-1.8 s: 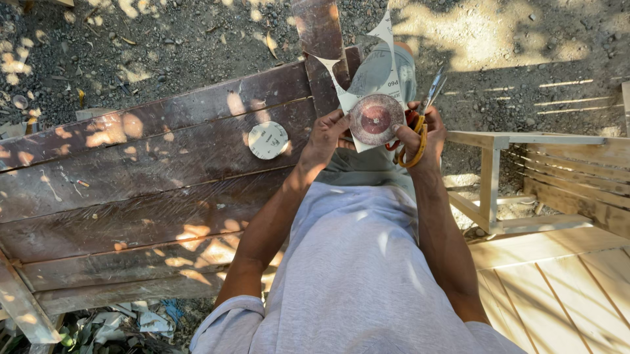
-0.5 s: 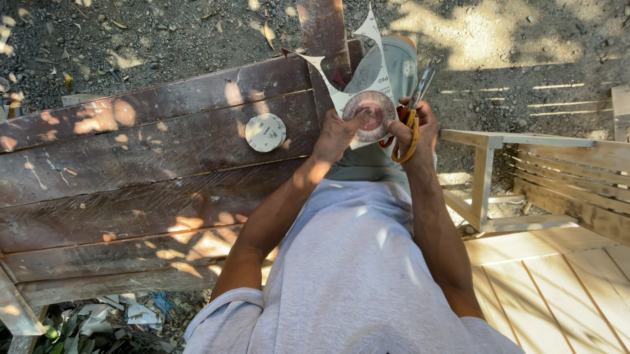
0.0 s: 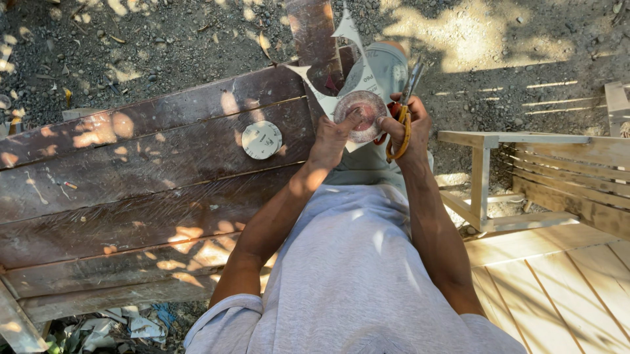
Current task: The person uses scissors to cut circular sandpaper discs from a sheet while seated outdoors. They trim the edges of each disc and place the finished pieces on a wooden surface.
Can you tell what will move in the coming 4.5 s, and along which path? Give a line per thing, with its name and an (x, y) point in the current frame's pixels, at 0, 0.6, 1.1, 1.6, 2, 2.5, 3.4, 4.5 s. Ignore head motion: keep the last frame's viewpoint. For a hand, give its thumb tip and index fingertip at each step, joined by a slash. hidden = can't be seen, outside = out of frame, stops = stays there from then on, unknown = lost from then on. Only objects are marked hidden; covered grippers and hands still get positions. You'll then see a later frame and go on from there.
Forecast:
scissors with orange and red handles: (403, 112) (395, 102) (399, 99) (406, 120) (368, 141) (385, 128) (360, 143) (363, 136)
worn reddish template disc: (360, 116) (354, 113) (356, 110) (345, 102) (335, 90) (337, 92) (335, 93) (337, 98)
white-backed sandpaper sheet: (350, 94) (339, 91) (341, 88) (328, 85) (322, 80) (324, 82) (321, 83) (321, 88)
left hand: (361, 111)/(365, 109) (354, 110)/(356, 98) (352, 110)/(357, 103) (338, 103)/(337, 94) (332, 89)/(333, 83) (332, 95)/(336, 89) (330, 96)/(332, 94) (333, 103)/(331, 94)
right hand: (383, 119)/(392, 98) (375, 111)/(385, 87) (377, 112)/(387, 88) (388, 117)/(394, 106) (355, 140)/(357, 129) (369, 125)/(375, 117) (347, 142)/(349, 131) (350, 131)/(351, 130)

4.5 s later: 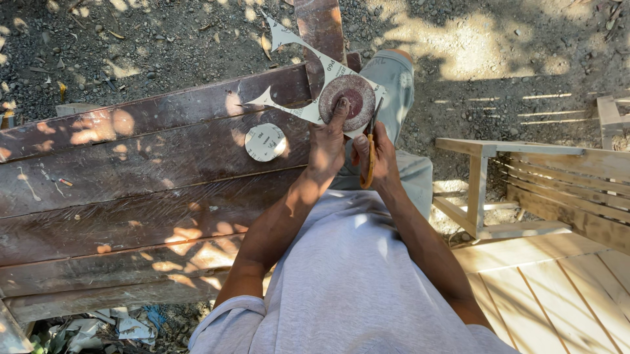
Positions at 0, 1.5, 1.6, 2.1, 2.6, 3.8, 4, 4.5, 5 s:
scissors with orange and red handles: (371, 142) (375, 138) (376, 138) (379, 136) (381, 137) (382, 137) (381, 138) (355, 144) (311, 150)
worn reddish template disc: (346, 102) (346, 102) (347, 101) (348, 103) (350, 103) (347, 111) (346, 111) (318, 119) (278, 131)
white-backed sandpaper sheet: (331, 91) (330, 91) (331, 91) (332, 90) (333, 88) (330, 94) (330, 94) (303, 102) (263, 114)
left hand: (343, 108)/(341, 98) (343, 104)/(343, 98) (342, 107)/(342, 100) (341, 108)/(346, 104) (346, 106)/(344, 95) (347, 112)/(350, 111) (345, 115)/(340, 127) (315, 116)/(301, 114) (275, 130)/(275, 120)
right hand: (359, 135)/(358, 134) (361, 135)/(360, 129) (361, 133)/(361, 129) (363, 134)/(362, 127) (368, 136)/(369, 133) (366, 139)/(375, 125) (365, 143)/(378, 115) (337, 150)/(347, 114) (297, 148)/(299, 132)

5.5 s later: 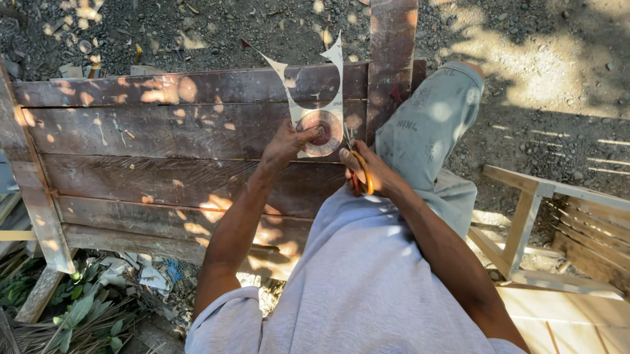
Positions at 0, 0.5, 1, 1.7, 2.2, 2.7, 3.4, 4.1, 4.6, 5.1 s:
scissors with orange and red handles: (355, 157) (375, 166) (376, 162) (377, 161) (377, 161) (381, 161) (388, 162) (390, 163) (391, 164) (391, 168)
worn reddish template disc: (320, 133) (338, 129) (344, 131) (346, 132) (347, 134) (348, 136) (353, 139) (351, 146) (352, 149) (350, 158)
white-backed sandpaper sheet: (316, 112) (342, 108) (347, 110) (349, 111) (350, 112) (352, 114) (360, 117) (360, 124) (360, 127) (359, 137)
left hand: (319, 131)/(320, 126) (338, 128)/(342, 119) (344, 128)/(348, 118) (348, 131)/(351, 121) (350, 132)/(352, 126) (350, 135)/(353, 128) (358, 138)/(361, 126) (353, 146)/(358, 135) (354, 150)/(358, 141) (353, 159)/(358, 149)
right hand: (343, 153)/(345, 149) (355, 170)/(367, 139) (357, 162)/(363, 148) (364, 158)/(363, 155) (363, 158)/(365, 156) (365, 160)/(366, 157) (372, 163)/(377, 159) (376, 170)/(378, 153) (377, 169)/(384, 147) (375, 175)/(388, 158)

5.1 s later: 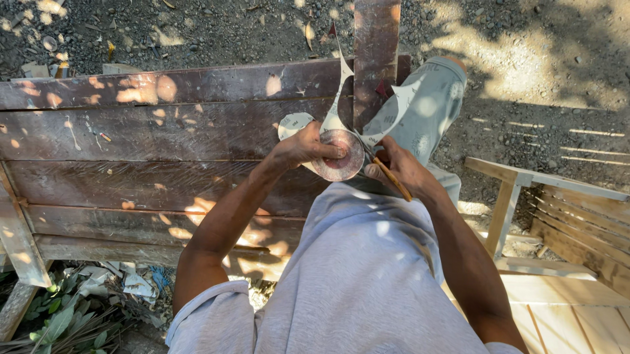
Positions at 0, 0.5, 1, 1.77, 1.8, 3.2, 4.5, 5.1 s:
scissors with orange and red handles: (379, 163) (378, 164) (365, 152) (440, 138) (439, 139) (414, 154) (388, 149) (390, 147)
worn reddish template disc: (338, 154) (337, 159) (316, 153) (382, 138) (382, 138) (364, 115) (357, 114) (357, 113)
white-backed sandpaper sheet: (345, 133) (345, 138) (314, 131) (397, 126) (397, 126) (377, 107) (370, 107) (370, 105)
left hand: (341, 156)/(345, 145) (339, 161)/(343, 154) (320, 152)/(327, 144) (362, 141)/(370, 130) (365, 141)/(372, 129) (365, 114)/(370, 104) stops
right hand: (363, 171)/(376, 153) (367, 171)/(374, 144) (355, 160)/(358, 149) (412, 143)/(430, 128) (412, 143)/(430, 128) (394, 152)/(400, 144) (371, 147)/(375, 143) (377, 143)/(374, 141)

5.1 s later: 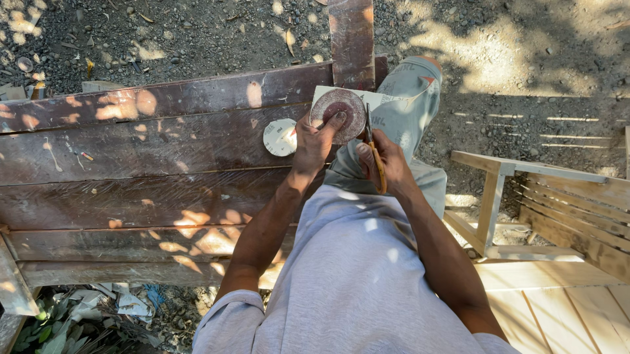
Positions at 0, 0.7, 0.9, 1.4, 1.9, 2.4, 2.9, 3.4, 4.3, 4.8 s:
scissors with orange and red handles: (373, 148) (373, 144) (373, 143) (373, 144) (370, 142) (364, 142) (357, 147) (322, 151) (353, 141) (390, 139)
worn reddish template disc: (339, 116) (335, 120) (335, 119) (332, 125) (325, 127) (318, 132) (312, 136) (277, 146) (318, 167) (348, 146)
white-backed sandpaper sheet: (350, 108) (347, 111) (347, 110) (342, 115) (334, 116) (326, 121) (317, 125) (282, 136) (321, 157) (356, 140)
left hand: (342, 116)/(347, 109) (338, 121)/(343, 110) (338, 121)/(342, 110) (334, 126)/(340, 113) (327, 129)/(330, 116) (319, 135)/(322, 121) (314, 139)/(316, 127) (282, 148)/(281, 136) (320, 173)/(331, 160) (349, 157)/(353, 143)
right hand: (360, 144)/(357, 142) (358, 145)/(359, 139) (359, 146)/(360, 138) (356, 148)/(358, 134) (354, 151)/(355, 137) (348, 155)/(351, 136) (342, 155)/(343, 145) (307, 156)/(315, 157) (335, 155)/(338, 134) (370, 143)/(383, 128)

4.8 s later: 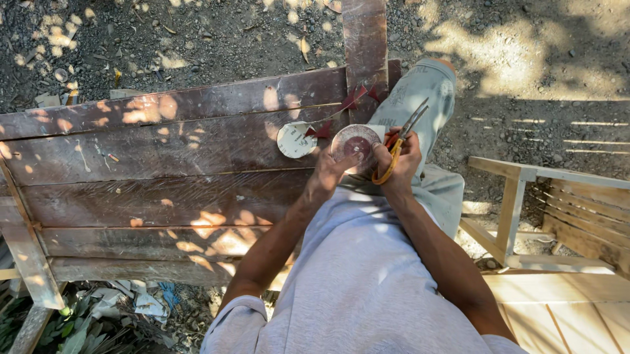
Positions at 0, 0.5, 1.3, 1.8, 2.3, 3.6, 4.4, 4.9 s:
scissors with orange and red handles: (399, 143) (395, 159) (388, 166) (385, 165) (384, 163) (383, 161) (383, 166) (365, 155)
worn reddish template disc: (356, 148) (349, 134) (359, 132) (357, 133) (354, 133) (345, 139) (341, 148) (323, 176)
white-backed sandpaper sheet: (364, 143) (357, 129) (367, 128) (365, 127) (362, 128) (352, 135) (345, 146) (323, 176)
left hand: (357, 159)/(362, 146) (355, 134)/(358, 125) (365, 133)/(368, 122) (363, 132)/(364, 122) (360, 134)/(364, 126) (346, 143)/(353, 124) (343, 151)/(350, 138) (323, 181)/(329, 162)
right hand: (379, 146)/(392, 132) (376, 161)/(383, 150) (374, 170)/(376, 164) (374, 161)/(372, 162) (374, 161)/(370, 160) (376, 167)/(374, 164) (371, 173)/(373, 162) (352, 158)/(354, 135)

